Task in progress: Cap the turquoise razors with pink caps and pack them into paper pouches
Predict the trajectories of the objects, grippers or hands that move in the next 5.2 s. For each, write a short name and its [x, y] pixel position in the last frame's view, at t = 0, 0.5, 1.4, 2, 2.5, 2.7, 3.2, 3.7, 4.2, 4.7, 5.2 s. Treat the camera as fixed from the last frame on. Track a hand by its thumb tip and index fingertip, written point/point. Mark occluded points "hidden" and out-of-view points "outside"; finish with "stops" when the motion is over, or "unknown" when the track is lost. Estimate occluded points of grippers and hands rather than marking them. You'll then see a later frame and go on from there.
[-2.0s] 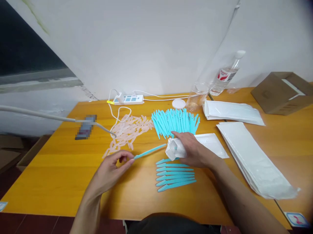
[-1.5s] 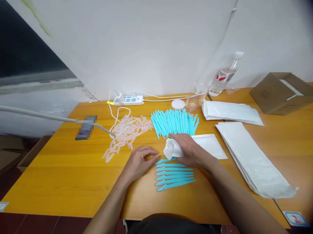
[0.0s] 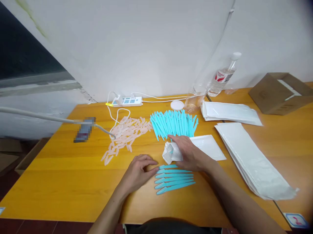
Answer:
capped turquoise razor: [171, 166] [151, 160] hidden hidden hidden hidden hidden hidden hidden hidden hidden
capped turquoise razor: [174, 171] [174, 171] [171, 170] [149, 159] [159, 147] [169, 153] hidden hidden hidden hidden hidden
capped turquoise razor: [174, 175] [174, 175] [174, 175] [174, 175] [174, 175] [174, 175] [169, 171] [147, 158] hidden hidden hidden
capped turquoise razor: [174, 179] [174, 179] [174, 179] [174, 179] [174, 179] [174, 179] [174, 179] [174, 179] [174, 179] [155, 168] [167, 155]
left hand: [159, 165]/[160, 164] [135, 163]/[135, 163] [157, 171]/[160, 172] [132, 161]/[131, 160] [148, 150]/[149, 148] [165, 159]/[169, 155] [157, 174]/[159, 172] [130, 162]/[130, 162] [161, 168]/[163, 165] [137, 172]/[137, 172] [158, 159]/[157, 159]

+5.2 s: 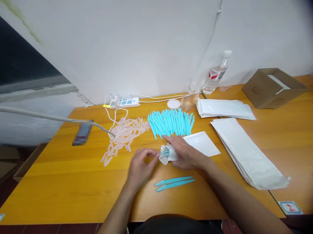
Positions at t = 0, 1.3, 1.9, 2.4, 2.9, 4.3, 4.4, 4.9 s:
white paper pouch: [192, 146] [191, 148] [191, 148] [173, 150] [182, 144] [218, 104] stops
capped turquoise razor: [175, 185] [176, 184] [160, 155] hidden hidden hidden hidden hidden
turquoise razor: hidden hidden hidden hidden hidden hidden [158, 134] [160, 151]
left hand: [155, 157]/[155, 158] [162, 178]/[163, 172] [150, 164]/[153, 161] [195, 168]/[148, 126] [193, 170]/[155, 125] [154, 137]/[154, 141] [156, 139]/[156, 144] [153, 157]/[154, 161]
right hand: [174, 160]/[161, 138] [172, 162]/[159, 140] [172, 161]/[160, 139] [166, 170]/[194, 114] [191, 152]/[186, 125] [158, 135]/[158, 139] [156, 134]/[156, 136] [158, 149]/[160, 153]

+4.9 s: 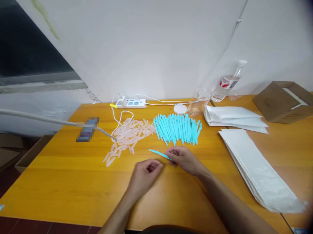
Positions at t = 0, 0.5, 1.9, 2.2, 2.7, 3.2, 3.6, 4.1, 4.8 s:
turquoise razor: [165, 156] [169, 162] [175, 162] [175, 165] [179, 166] [178, 171] [178, 171] [178, 171] [182, 177]
turquoise razor: hidden hidden hidden hidden hidden [173, 131] [176, 149] [175, 155] [182, 171]
translucent pink cap: hidden hidden [157, 160] [165, 163] [167, 167] [164, 174] stops
translucent pink cap: hidden hidden hidden hidden hidden hidden [139, 145] [157, 154] hidden
left hand: [158, 162]/[159, 166] [140, 155]/[142, 154] [154, 163]/[155, 167] [162, 164]/[164, 169] [167, 170]/[171, 166] [137, 148]/[137, 146] [140, 147]/[140, 148] [156, 153]/[157, 156] [175, 176]/[180, 165]
right hand: [165, 153]/[165, 158] [170, 158]/[176, 168] [176, 158]/[178, 167] [174, 161]/[175, 166] [174, 132]/[177, 133] [174, 132]/[173, 133] [179, 153]/[175, 154] [178, 159]/[174, 159] [180, 146]/[181, 149]

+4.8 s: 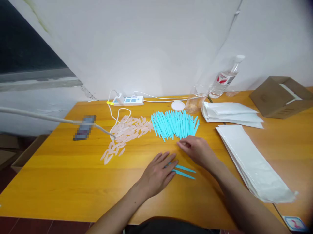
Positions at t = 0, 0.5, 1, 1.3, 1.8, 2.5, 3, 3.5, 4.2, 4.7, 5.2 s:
turquoise razor: hidden [174, 127] [172, 150] [173, 153] [174, 154] [175, 163] [174, 166] stops
turquoise razor: hidden hidden hidden hidden hidden hidden [172, 122] [179, 144] [174, 153] [174, 155] [174, 162]
translucent pink cap: hidden hidden hidden [144, 157] [154, 153] [157, 160] [160, 167] stops
translucent pink cap: hidden hidden hidden hidden hidden hidden hidden hidden [154, 150] [162, 155] [161, 160]
left hand: [172, 173]/[178, 162] [169, 177]/[173, 163] [123, 153]/[125, 152] [144, 153]/[145, 153] [152, 153]/[150, 155] [168, 170]/[173, 161] [143, 147]/[145, 143] [141, 139]/[140, 141] [151, 152]/[152, 150] [157, 158]/[160, 159] [162, 164]/[166, 159]
right hand: [177, 143]/[179, 145] [175, 125]/[175, 127] [175, 151]/[178, 155] [174, 155]/[176, 158] [175, 155]/[176, 160] [174, 140]/[177, 143] [172, 120]/[173, 123] [175, 145]/[176, 152] [176, 152]/[175, 163] [176, 154]/[175, 166] unknown

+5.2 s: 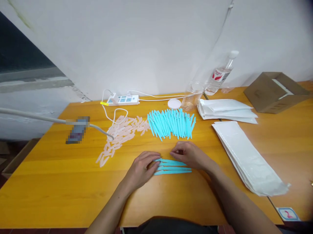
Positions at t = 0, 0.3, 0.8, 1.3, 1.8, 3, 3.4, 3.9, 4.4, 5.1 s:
turquoise razor: [173, 172] [173, 172] [173, 172] [173, 172] [173, 172] [173, 172] [173, 172] [173, 181] stops
turquoise razor: [173, 168] [173, 168] [173, 168] [173, 168] [173, 168] [173, 168] [173, 168] [173, 177] stops
turquoise razor: [172, 164] [172, 164] [172, 164] [172, 164] [172, 164] [172, 164] [172, 164] [173, 173] stops
turquoise razor: [171, 161] [173, 162] [171, 164] [171, 164] [171, 164] [171, 164] [171, 164] [173, 170] [170, 170] [170, 170]
turquoise razor: hidden hidden [183, 126] [174, 147] [174, 150] [172, 160] [173, 160] [173, 166] [170, 166] [170, 166]
turquoise razor: hidden hidden hidden hidden hidden hidden hidden [188, 126] [192, 122] [170, 150]
translucent pink cap: [159, 160] [158, 164] [156, 171] stops
translucent pink cap: hidden hidden hidden [145, 136] [147, 146] [159, 160] [158, 162] [157, 164] [156, 167] [156, 167]
left hand: [160, 164]/[164, 158] [169, 177]/[176, 166] [146, 151]/[148, 144] [143, 138]/[145, 137] [147, 147]/[148, 145] [158, 161]/[160, 157] [171, 181]/[179, 168] [166, 186]/[174, 168] [134, 147]/[137, 139] [140, 147]/[141, 149]

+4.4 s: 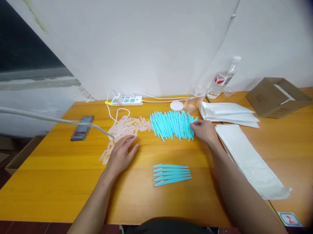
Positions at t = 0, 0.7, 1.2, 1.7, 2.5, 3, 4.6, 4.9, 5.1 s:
turquoise razor: [193, 124] [171, 150] [170, 151] [171, 162] stops
turquoise razor: hidden hidden hidden hidden hidden [192, 129] [170, 153] [171, 158] [173, 158]
translucent pink cap: hidden [143, 147] [154, 151] [159, 161] [158, 162] [158, 162] [158, 162] hidden hidden
translucent pink cap: hidden hidden hidden hidden hidden [117, 152] [158, 153] [158, 158] hidden
left hand: [137, 146]/[139, 139] [142, 147]/[143, 149] [152, 152]/[154, 152] [156, 161]/[160, 162] [121, 154]/[120, 154] [117, 155]/[116, 154] [157, 154]/[158, 153] [163, 163]/[166, 152] [170, 178]/[177, 164]
right hand: [192, 125]/[191, 127] [175, 149]/[177, 153] [175, 150]/[176, 154] [174, 160]/[175, 164] [187, 128]/[190, 127] [190, 127]/[190, 131] unknown

